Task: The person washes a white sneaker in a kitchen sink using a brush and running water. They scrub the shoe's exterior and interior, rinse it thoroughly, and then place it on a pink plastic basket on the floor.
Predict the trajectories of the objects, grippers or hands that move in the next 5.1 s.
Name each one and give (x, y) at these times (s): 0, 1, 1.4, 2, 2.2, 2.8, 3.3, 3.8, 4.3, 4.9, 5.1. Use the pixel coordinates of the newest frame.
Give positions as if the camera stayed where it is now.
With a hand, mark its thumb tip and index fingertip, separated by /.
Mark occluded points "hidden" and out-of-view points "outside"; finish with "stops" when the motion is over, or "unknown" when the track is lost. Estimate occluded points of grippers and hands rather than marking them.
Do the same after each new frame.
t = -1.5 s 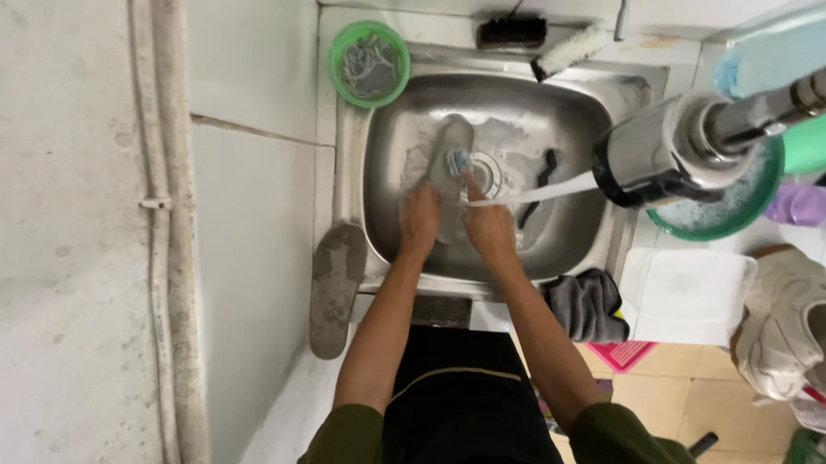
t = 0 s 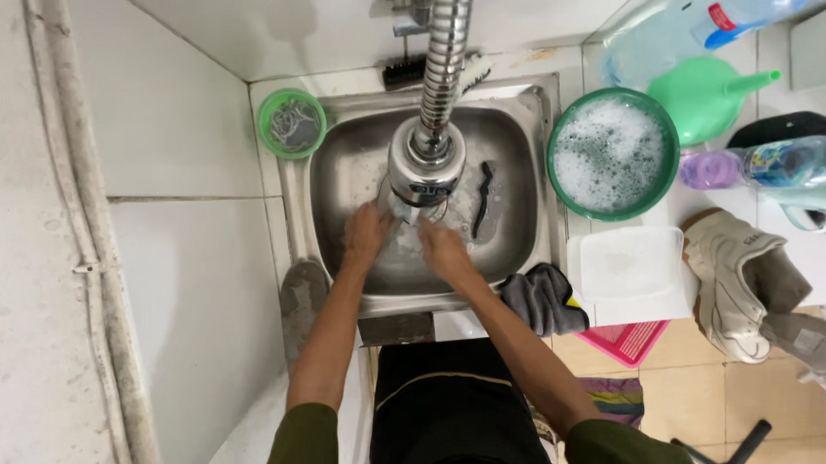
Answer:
gray insole with white underside: (400, 222) (396, 204) (370, 181) (392, 189) (396, 193) (400, 217) (417, 215) (376, 223) (363, 226) (341, 239) (349, 241)
light blue scrub brush: hidden (397, 164) (394, 233) (457, 209) (450, 226) (458, 237) (465, 246) stops
left hand: (400, 214)/(384, 210) (393, 219)/(382, 219) (374, 184)/(366, 186) (387, 187)/(403, 193) (392, 199)/(413, 203) (420, 236)/(399, 183) (446, 201)/(445, 187) (364, 176)/(367, 220) (349, 183)/(357, 231) (337, 228)/(330, 244) (327, 254)/(315, 254)
right hand: (425, 227)/(424, 217) (402, 197)/(404, 184) (409, 251)/(399, 233) (462, 238)/(460, 219) (434, 245)/(446, 214) (394, 202)/(397, 206) (393, 250)/(392, 211) (349, 221)/(356, 203) (343, 215)/(357, 214) (346, 243)/(351, 218) (353, 239)/(368, 238)

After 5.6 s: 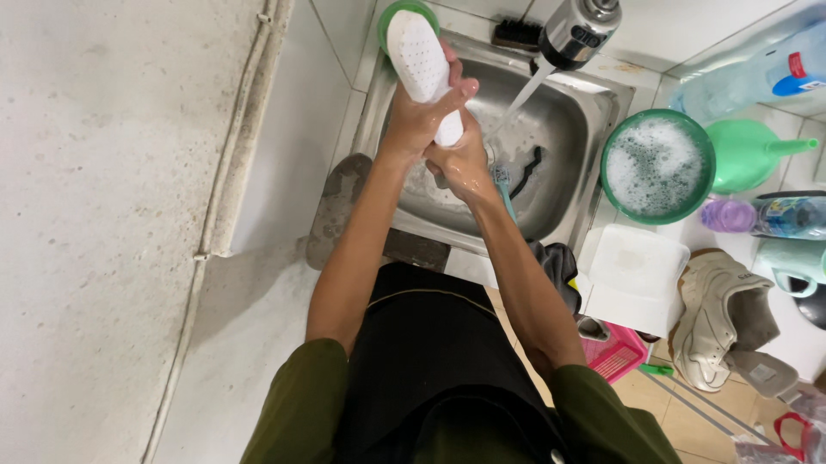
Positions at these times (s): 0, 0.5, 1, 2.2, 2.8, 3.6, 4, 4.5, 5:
gray insole with white underside: (427, 84) (446, 88) (445, 118) (433, 76) (442, 104) (558, 166) (529, 198) (545, 258) (608, 390)
left hand: (480, 92)/(459, 71) (425, 106)/(458, 35) (427, 126)/(478, 104) (449, 104)/(442, 70) (442, 139)/(440, 68) (487, 206)/(488, 163) (452, 176)/(455, 173) (493, 203)/(513, 208) (602, 348)/(613, 364)
right hand: (426, 149)/(429, 116) (441, 145)/(429, 173) (507, 137)/(417, 201) (578, 6)/outside (478, 160)/(488, 148) (495, 212)/(561, 173) (503, 249)/(549, 197) (522, 316)/(564, 256) (560, 418)/(618, 396)

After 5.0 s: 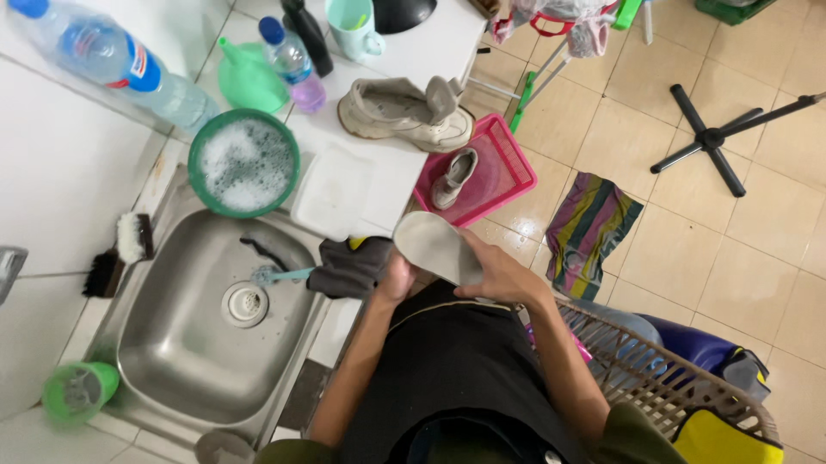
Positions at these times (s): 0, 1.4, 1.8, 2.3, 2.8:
gray insole with white underside: (438, 249) outside outside outside outside
left hand: (404, 242)/(427, 227) outside/(824, 6) outside outside outside
right hand: (455, 305)/(449, 235) (803, 41)/outside outside outside outside

